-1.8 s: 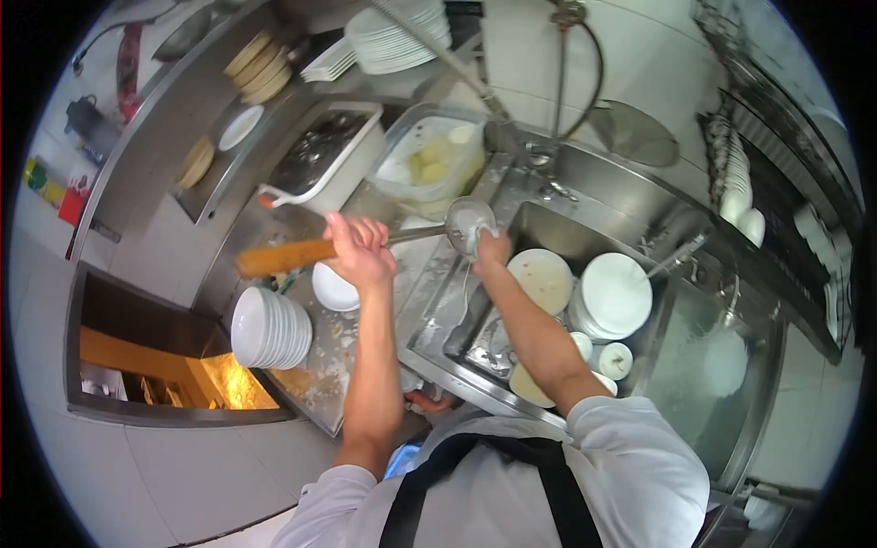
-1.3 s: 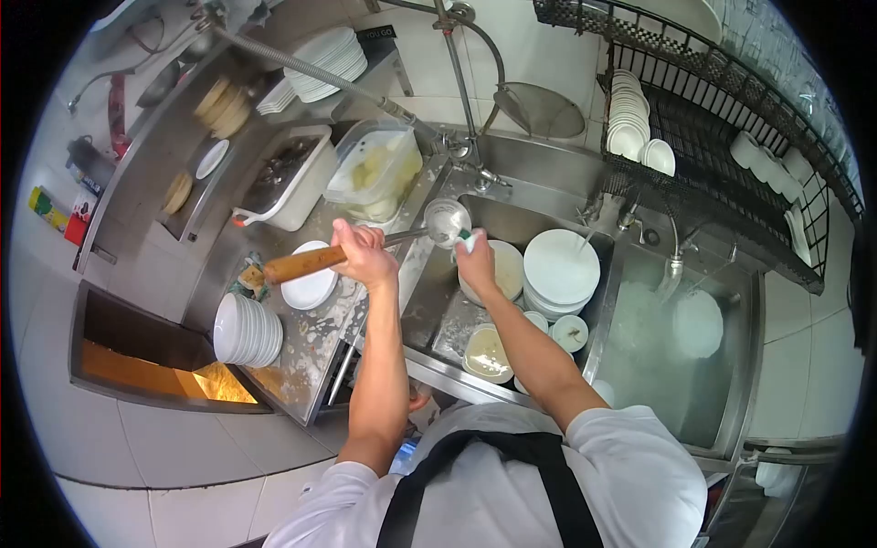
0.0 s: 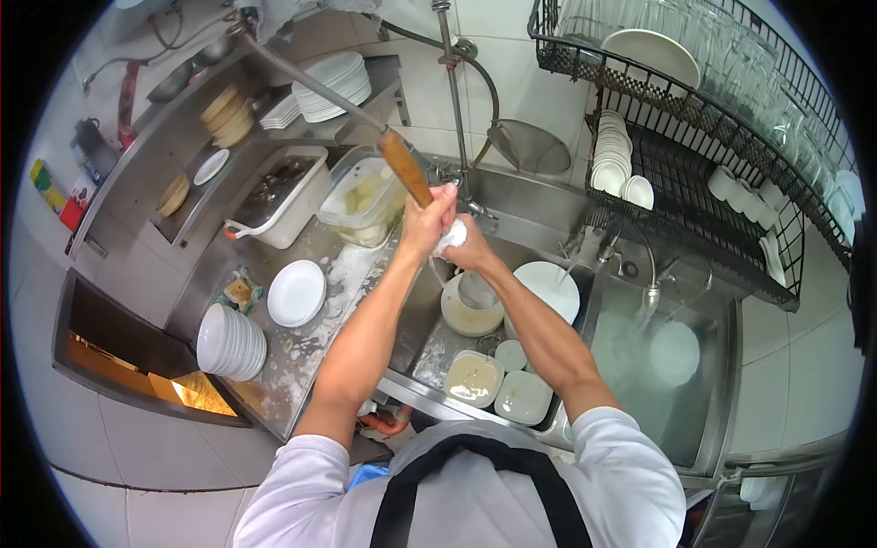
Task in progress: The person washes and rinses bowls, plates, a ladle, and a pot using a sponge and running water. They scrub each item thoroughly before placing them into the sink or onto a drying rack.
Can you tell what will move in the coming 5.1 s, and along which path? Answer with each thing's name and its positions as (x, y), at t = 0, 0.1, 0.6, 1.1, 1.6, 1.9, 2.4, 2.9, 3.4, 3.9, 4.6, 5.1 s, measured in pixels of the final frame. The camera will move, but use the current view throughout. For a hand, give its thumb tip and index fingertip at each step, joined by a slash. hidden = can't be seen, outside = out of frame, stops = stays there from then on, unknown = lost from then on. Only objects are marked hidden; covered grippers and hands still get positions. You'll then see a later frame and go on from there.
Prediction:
steel ladle with wooden handle: (444, 230) (448, 230) (448, 246) (377, 223) (375, 255) (371, 242) (357, 281) (347, 253) (335, 253) (344, 250) (310, 293) (283, 284)
soapy green and blue sponge: (451, 237) (456, 225) (458, 155) (471, 256) (455, 297) (450, 313) (433, 289) (434, 281) (435, 261) (434, 277) (386, 325) (384, 315)
left hand: (451, 184)/(444, 211) (455, 191)/(454, 201) (437, 236)/(453, 270) (386, 219)/(402, 237) (389, 228)/(402, 250) (379, 228)/(389, 262) (365, 253)/(381, 272) (345, 228)/(366, 251) (322, 231)/(345, 260) (344, 234)/(362, 268) (296, 282)/(323, 281) (268, 276)/(301, 278)
right hand: (440, 239)/(438, 228) (435, 232)/(434, 218) (425, 166)/(436, 156) (453, 260)/(468, 230) (453, 312)/(448, 292) (451, 318)/(446, 303) (428, 294)/(428, 265) (428, 276)/(435, 262) (434, 265)/(426, 251) (429, 281)/(428, 276) (377, 334)/(374, 320) (372, 320)/(367, 302)

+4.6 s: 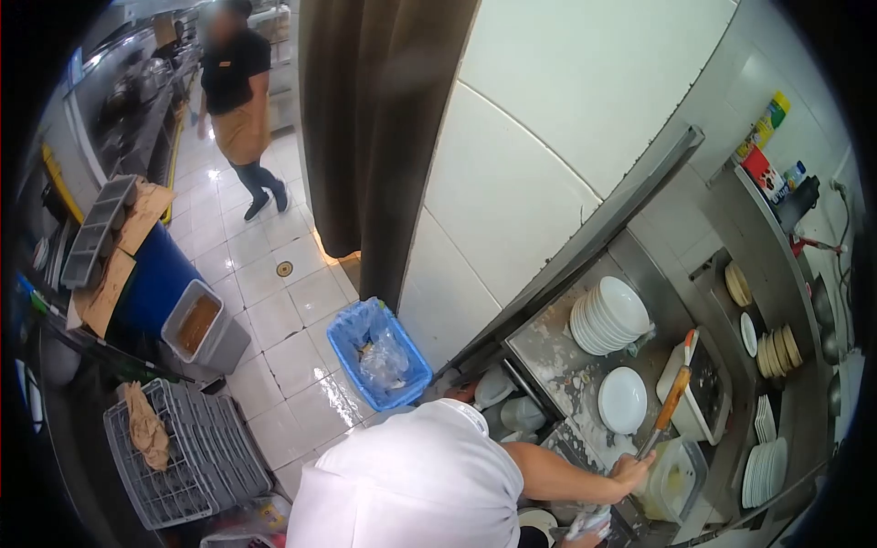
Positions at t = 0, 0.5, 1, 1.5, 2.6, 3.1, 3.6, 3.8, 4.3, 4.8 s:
steel ladle with wooden handle: (641, 458) (666, 450) (663, 437) (673, 438) outside outside outside outside outside (582, 545)
soapy green and blue sponge: (591, 522) (601, 528) (595, 531) (589, 534) outside outside outside outside (599, 534) (578, 526)
left hand: (659, 455)/(642, 468) (683, 448)/(660, 461) (675, 432)/(654, 446) (685, 441)/(666, 463) outside (593, 547)/(577, 544) outside outside outside (545, 527)/(548, 532)
right hand: (588, 514)/(598, 511) (604, 518)/(618, 516) (626, 521)/(632, 519) (622, 535)/(628, 520) outside outside outside outside outside outside

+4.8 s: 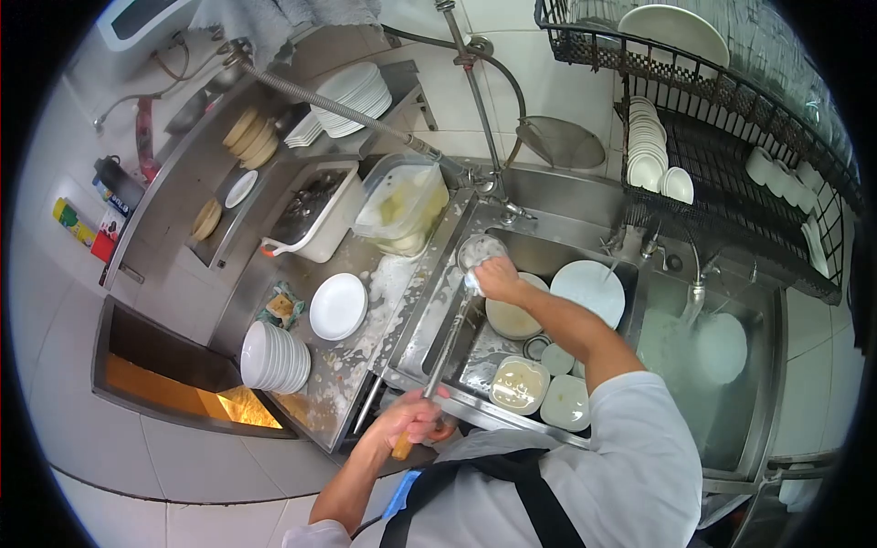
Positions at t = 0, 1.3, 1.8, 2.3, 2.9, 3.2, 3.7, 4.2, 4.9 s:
steel ladle with wooden handle: (449, 342) (411, 340) (396, 328) (461, 328) (638, 393) (652, 401) (702, 387) (728, 375) (696, 395)
soapy green and blue sponge: (477, 277) (455, 238) (435, 267) (392, 192) stops
left hand: (433, 411)/(444, 396) (416, 411)/(412, 399) (406, 393)/(405, 383) (420, 388)/(422, 383) (640, 401)/(634, 403) (661, 403)/(654, 406) (707, 412)/(697, 404) (697, 388)/(685, 387) (703, 403)/(686, 404)
right hand: (483, 276)/(475, 268) (437, 244)/(433, 237) (412, 259)/(412, 241) (562, 288)/(568, 280) (672, 398)/(675, 400) (677, 402)/(678, 406) (729, 362)/(725, 363) (778, 348)/(773, 351) (718, 380)/(713, 384)

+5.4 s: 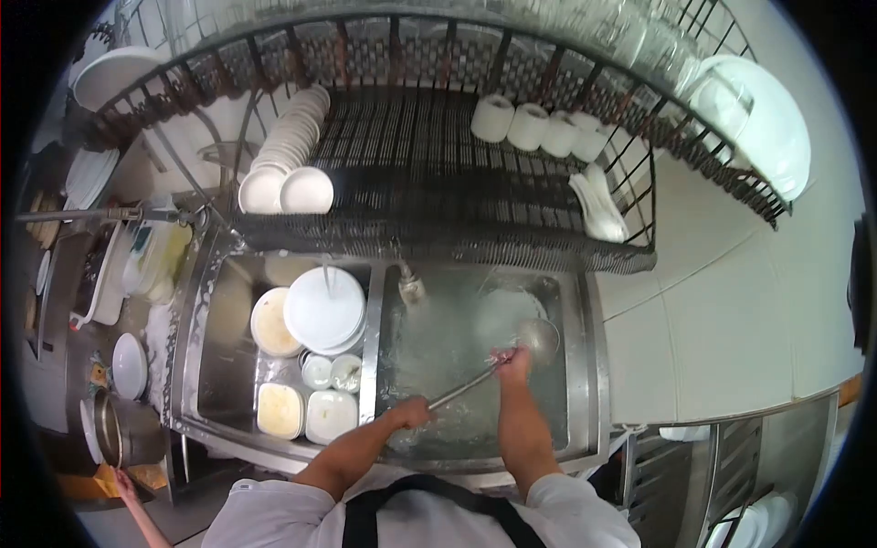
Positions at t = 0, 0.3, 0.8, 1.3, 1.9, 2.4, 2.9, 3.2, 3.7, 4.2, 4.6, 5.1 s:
steel ladle with wooden handle: (466, 386) (506, 367) (470, 389) (436, 417) (427, 404) (379, 437) (210, 474) (67, 388) hidden hidden hidden hidden
left hand: (438, 418)/(427, 415) (459, 407)/(448, 408) (439, 418)/(428, 423) (405, 422)/(396, 429) (376, 428)/(367, 415) (327, 468)/(319, 456) (257, 493)/(257, 488) (125, 432)/(136, 433) unknown
right hand: (519, 343)/(514, 350) (571, 322)/(564, 333) (534, 346)/(520, 351) (518, 325)/(506, 334) (532, 344)/(525, 355) (469, 375)/(461, 385) (199, 434)/(187, 428) (204, 386)/(203, 391) (204, 383)/(202, 388) (249, 401)/(244, 403) (241, 408)/(240, 405) (278, 394)/(273, 396)

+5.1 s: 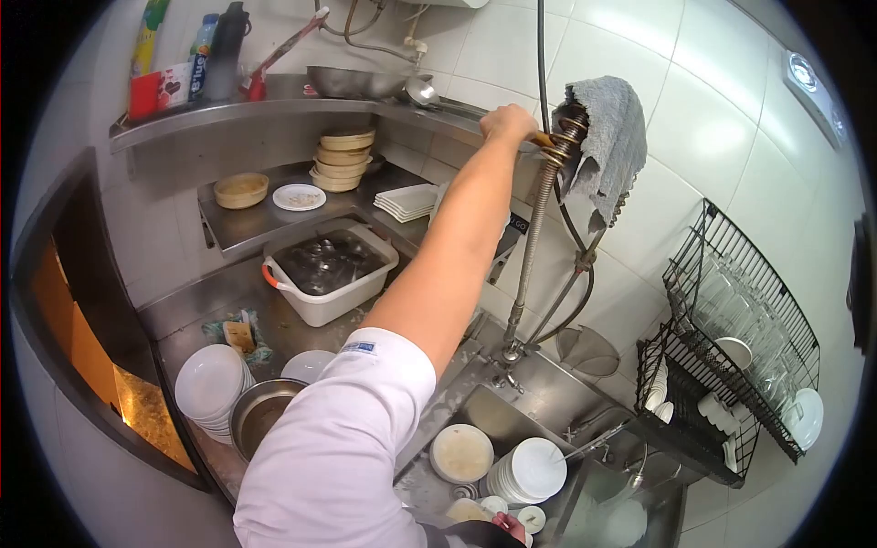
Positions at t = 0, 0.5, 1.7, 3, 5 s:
steel pot: (270, 416) (270, 416) (382, 439) (482, 443) (493, 434)
left hand: (526, 126)/(517, 124) (480, 265)/(474, 258) (397, 449)/(387, 458) (538, 415)/(533, 415) (489, 450)/(485, 447)
right hand: (510, 513)/(500, 512) (501, 505)/(495, 508) (599, 545)/(595, 547) (606, 498)/(591, 495) (538, 451)/(532, 450)

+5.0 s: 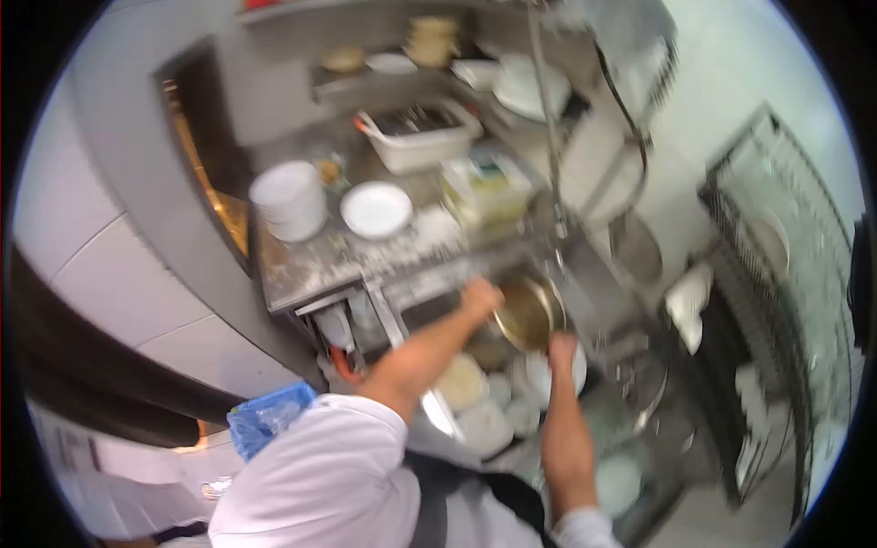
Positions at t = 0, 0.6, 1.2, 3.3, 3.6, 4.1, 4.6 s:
steel pot: (523, 310) (521, 337) (521, 313) (556, 336) (537, 345) (516, 330) (479, 303)
left hand: (494, 290)/(492, 288) (477, 353)/(480, 354) (479, 343)/(471, 346) (577, 314)/(580, 310) (569, 319)/(571, 310) (522, 300)/(517, 285) (501, 285)/(499, 261)
right hand: (553, 334)/(549, 332) (508, 287)/(509, 283) (492, 262)/(495, 261) (570, 502)/(573, 505) (576, 435)/(570, 427) (557, 356)/(547, 358) (528, 332)/(521, 330)

